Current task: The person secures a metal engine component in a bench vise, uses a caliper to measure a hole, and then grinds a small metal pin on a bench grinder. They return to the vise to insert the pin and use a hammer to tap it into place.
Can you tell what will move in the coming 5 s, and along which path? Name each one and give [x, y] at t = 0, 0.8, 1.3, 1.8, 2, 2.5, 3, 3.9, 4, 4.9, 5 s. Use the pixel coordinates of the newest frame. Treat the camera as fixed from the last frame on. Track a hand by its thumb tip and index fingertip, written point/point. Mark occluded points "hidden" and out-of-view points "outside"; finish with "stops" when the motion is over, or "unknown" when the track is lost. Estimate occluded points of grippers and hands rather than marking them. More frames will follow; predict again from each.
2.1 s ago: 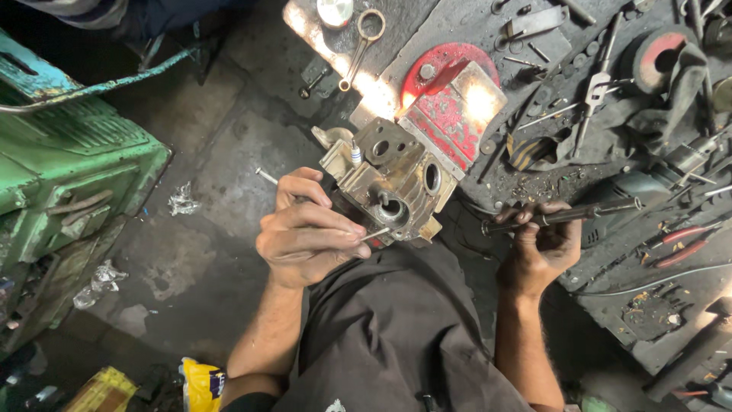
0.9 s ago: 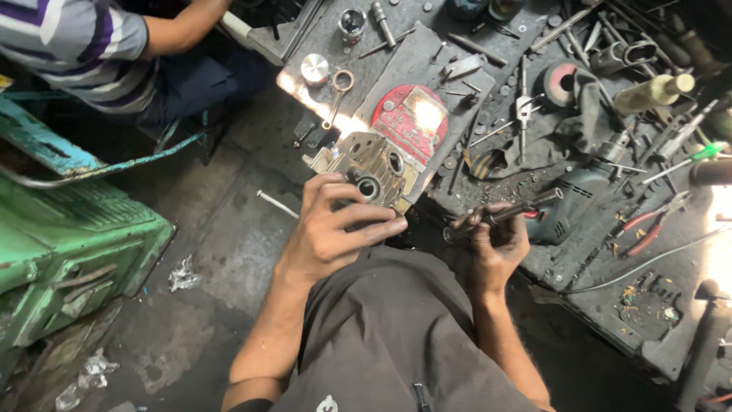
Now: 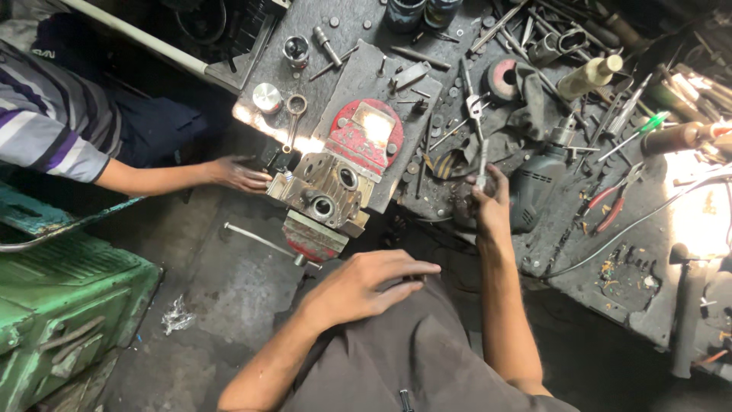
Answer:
dark metal T-handle tap wrench: [482, 169] [576, 120] stops
left hand: [416, 292]/[435, 268] [465, 142]/[465, 131] [449, 88]/[449, 77] [450, 72]/[449, 65] [456, 67]/[453, 67] [486, 145]/[496, 122] [376, 314]/[373, 306] [390, 350]/[392, 338] [396, 349]/[399, 337] [427, 344]/[427, 334] [427, 347]/[427, 338]
right hand: [474, 186]/[488, 163] [507, 161]/[504, 152] [521, 146]/[514, 141] [515, 152]/[508, 149] [513, 154]/[506, 151] [498, 186]/[491, 179] [486, 283]/[481, 279] [518, 269]/[511, 267] [518, 253]/[510, 252] [490, 261]/[490, 251] [490, 260]/[489, 249]

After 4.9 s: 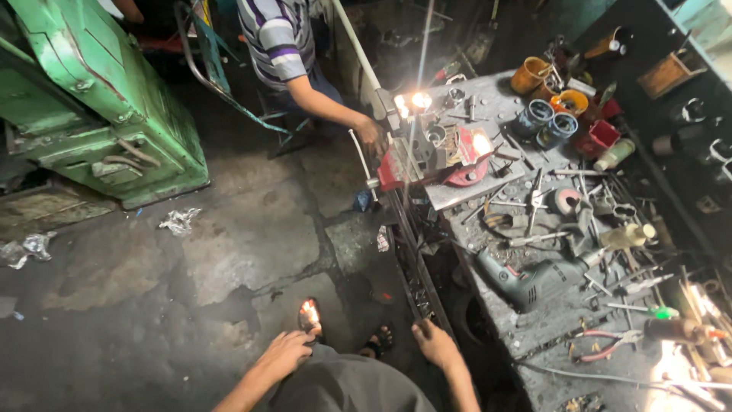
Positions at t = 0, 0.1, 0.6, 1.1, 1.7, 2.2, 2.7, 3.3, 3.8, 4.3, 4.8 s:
black smartphone: hidden hidden hidden hidden [299, 293] [405, 266] [413, 264] [438, 272] outside hidden hidden
left hand: [310, 357]/[316, 350] [308, 359]/[313, 354] [309, 364]/[316, 355] [284, 366]/[293, 353] [264, 292]/[266, 287] [379, 316]/[374, 248] [386, 303]/[386, 243] [411, 325]/[417, 245] [362, 298]/[365, 270] [379, 375]/[394, 370] outside
right hand: [412, 325]/[416, 322] [413, 322]/[416, 318] [384, 340]/[390, 338] [403, 364]/[411, 361] [377, 328]/[374, 311] [421, 281]/[416, 252] [377, 284]/[436, 257] [464, 300]/[446, 263] outside/[540, 371] outside outside/[575, 403]

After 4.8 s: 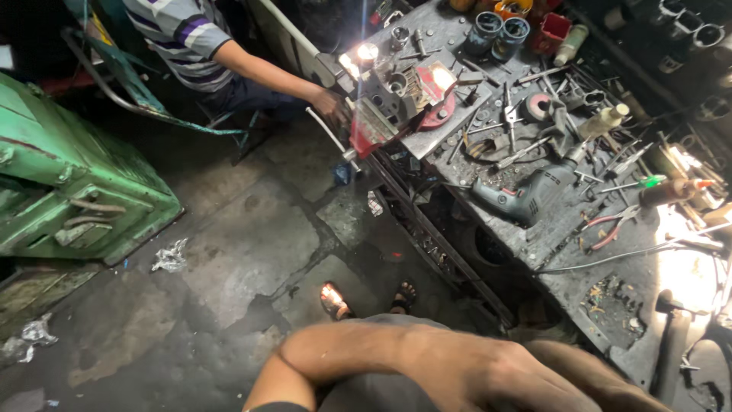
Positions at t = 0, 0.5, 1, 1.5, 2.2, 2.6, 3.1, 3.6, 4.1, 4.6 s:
left hand: outside outside outside [437, 354]/[474, 345] [311, 215]/[315, 217] [296, 149]/[302, 152] [285, 150]/[290, 153] [278, 140]/[283, 144] [277, 141]/[282, 144] [270, 145]/[274, 148]
right hand: [672, 329]/[650, 276] [558, 260]/[577, 223] [385, 289]/[389, 257] [412, 273]/[413, 253] [436, 205]/[438, 205] [439, 169]/[442, 147] [436, 158]/[443, 161] [436, 136]/[445, 134] [437, 137]/[445, 136] [448, 133]/[457, 134]

